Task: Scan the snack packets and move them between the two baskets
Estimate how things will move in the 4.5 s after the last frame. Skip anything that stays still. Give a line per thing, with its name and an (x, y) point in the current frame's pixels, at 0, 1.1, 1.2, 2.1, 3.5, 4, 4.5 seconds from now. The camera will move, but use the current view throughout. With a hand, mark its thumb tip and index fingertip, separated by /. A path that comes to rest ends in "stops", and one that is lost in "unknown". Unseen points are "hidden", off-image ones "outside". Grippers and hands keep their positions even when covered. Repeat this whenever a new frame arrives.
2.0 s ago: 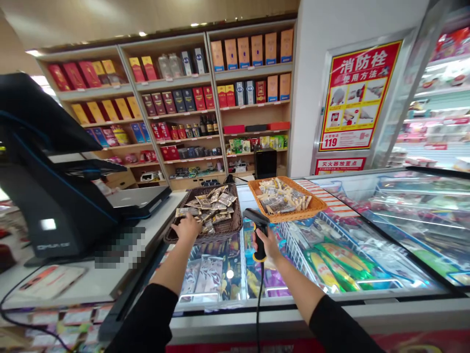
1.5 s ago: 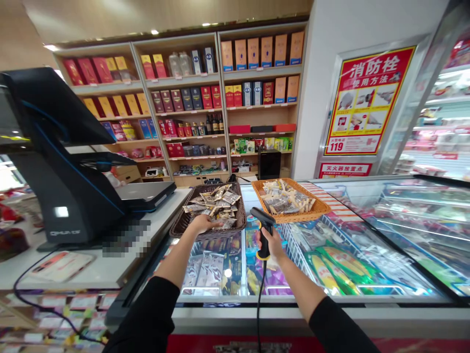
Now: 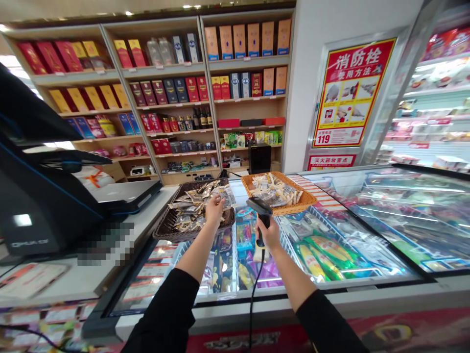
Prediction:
black handheld barcode scanner: (261, 214) (256, 215) (253, 219) (237, 224) (271, 210) (261, 212) (255, 213)
small clear snack packet: hidden (216, 215) (214, 218) (206, 207) hidden hidden hidden
left hand: (225, 198)/(221, 194) (215, 213)/(210, 215) (214, 222)/(207, 222) (209, 204)/(202, 206) unknown
right hand: (257, 218)/(259, 222) (253, 219)/(255, 224) (250, 222)/(252, 226) (236, 235)/(238, 235) (268, 210)/(268, 216) (258, 216)/(257, 223) (251, 220)/(252, 224)

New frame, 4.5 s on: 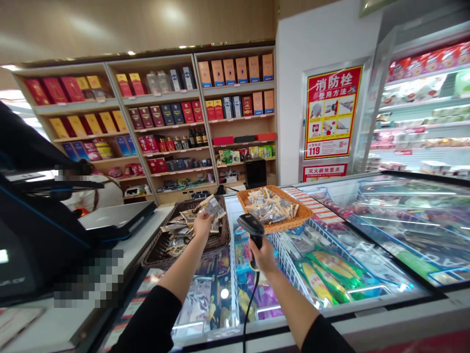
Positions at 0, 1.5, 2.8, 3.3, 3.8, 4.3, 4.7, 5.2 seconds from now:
black handheld barcode scanner: (253, 231) (270, 224) (240, 241) (282, 226) (288, 225) (247, 236) (249, 239) (251, 241)
small clear snack packet: hidden hidden (214, 221) (254, 206) (263, 200) hidden hidden hidden
left hand: (217, 214)/(214, 215) (232, 214)/(231, 213) (213, 223)/(214, 218) (251, 210)/(248, 204) (271, 203)/(267, 198) (198, 228)/(190, 220) (211, 231)/(204, 223) (210, 234)/(203, 231)
right hand: (249, 239)/(250, 244) (267, 228)/(267, 234) (237, 252)/(241, 255) (279, 227)/(278, 232) (284, 226)/(279, 231) (246, 239)/(249, 243) stops

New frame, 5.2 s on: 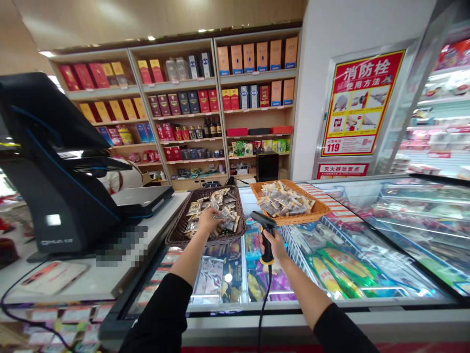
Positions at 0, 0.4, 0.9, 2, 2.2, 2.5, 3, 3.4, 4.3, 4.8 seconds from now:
black handheld barcode scanner: (265, 228) (270, 222) (269, 220) (300, 216) (294, 215) (264, 227) (265, 227) (262, 225) (273, 220) (304, 218)
small clear snack packet: (220, 213) (232, 199) (243, 201) (275, 202) (273, 204) hidden hidden hidden hidden hidden
small clear snack packet: hidden hidden hidden hidden hidden (222, 220) (226, 211) (228, 211) (227, 201) (274, 195)
left hand: (225, 219)/(218, 216) (234, 201)/(231, 197) (240, 208)/(241, 207) (276, 210)/(274, 213) (257, 203)/(258, 205) (227, 221)/(217, 220) (227, 210)/(225, 212) (235, 220)/(231, 212) (229, 210)/(227, 206) (274, 205)/(276, 198)
right hand: (263, 230)/(264, 233) (266, 227)/(268, 230) (265, 228)/(266, 235) (296, 218)/(294, 224) (289, 218)/(288, 224) (262, 228)/(264, 232) (261, 232)/(263, 235) (258, 235)/(261, 240) (271, 227)/(271, 233) (299, 218)/(298, 225)

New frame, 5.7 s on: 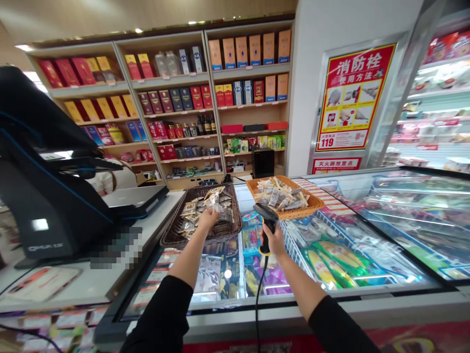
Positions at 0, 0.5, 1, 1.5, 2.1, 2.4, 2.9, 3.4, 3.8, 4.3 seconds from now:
black handheld barcode scanner: (267, 220) (267, 219) (253, 222) (251, 222) (304, 216) (301, 214) (269, 215) (256, 220) (247, 225) (251, 224)
small clear snack packet: (218, 209) (219, 211) (224, 205) (227, 206) (271, 196) hidden hidden hidden hidden hidden
small clear snack packet: hidden hidden hidden hidden hidden hidden (216, 201) (226, 203) stops
left hand: (221, 212)/(218, 214) (216, 217)/(214, 215) (228, 213)/(218, 212) (227, 213)/(219, 212) (269, 200)/(269, 199) (264, 197)/(263, 194) (218, 206)/(209, 203) (227, 204)/(225, 205) (224, 204)/(223, 204) (223, 204)/(222, 204)
right hand: (263, 223)/(265, 228) (263, 223)/(265, 227) (251, 232)/(253, 235) (250, 232)/(251, 235) (299, 215)/(296, 221) (294, 213)/(293, 220) (265, 220)/(264, 226) (254, 231)/(255, 233) (249, 238)/(250, 235) (251, 235)/(253, 235)

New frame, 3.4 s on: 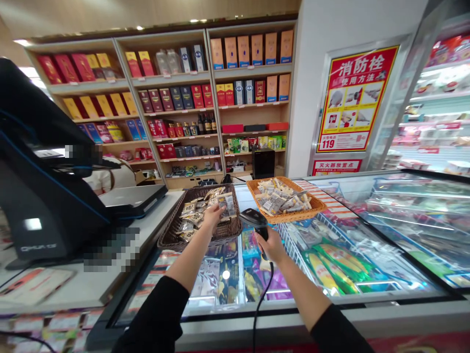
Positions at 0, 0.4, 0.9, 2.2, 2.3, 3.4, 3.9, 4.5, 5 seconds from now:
black handheld barcode scanner: (257, 223) (248, 228) (252, 227) (302, 216) (303, 215) (264, 223) (266, 223) (252, 224) (287, 216)
small clear snack packet: (226, 205) (224, 207) (224, 206) (271, 187) hidden hidden hidden hidden hidden
small clear snack packet: hidden hidden hidden hidden hidden (226, 212) (232, 217) (227, 204) (236, 195)
left hand: (227, 206)/(226, 207) (225, 206)/(223, 206) (223, 206)/(222, 206) (265, 183)/(263, 185) (263, 180)/(263, 185) (228, 214)/(222, 221) (233, 217)/(230, 216) (224, 203)/(220, 203) (235, 194)/(233, 193)
right hand: (255, 235)/(256, 236) (250, 242)/(251, 239) (252, 238)/(254, 238) (299, 216)/(295, 223) (298, 217)/(295, 223) (261, 228)/(263, 231) (262, 228)/(264, 231) (250, 237)/(252, 237) (283, 219)/(283, 225)

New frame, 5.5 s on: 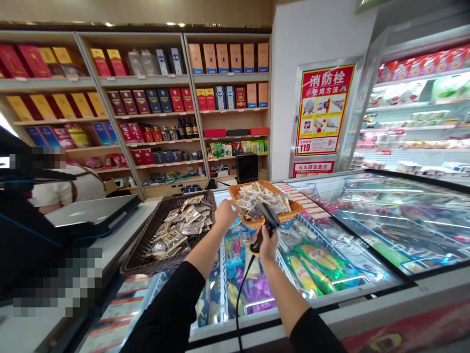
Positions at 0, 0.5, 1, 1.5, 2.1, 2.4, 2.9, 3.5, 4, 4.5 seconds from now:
black handheld barcode scanner: (267, 222) (245, 230) (245, 233) (231, 236) (251, 227) (282, 222) (273, 222) (245, 232) stops
small clear snack packet: hidden (200, 225) (202, 218) (205, 219) (205, 215) (254, 208) hidden hidden hidden hidden
left hand: (238, 208)/(234, 209) (201, 235)/(192, 221) (206, 218)/(204, 220) (204, 214)/(196, 223) (207, 210)/(205, 212) (251, 211)/(249, 211) (252, 211)/(246, 206) (204, 233)/(202, 231) (203, 233)/(201, 232) (206, 217)/(205, 222)
right hand: (262, 225)/(262, 230) (242, 237)/(244, 240) (241, 238)/(243, 241) (231, 249)/(232, 249) (248, 233)/(250, 237) (278, 223)/(276, 228) (269, 224)/(267, 229) (242, 237)/(244, 239) stops

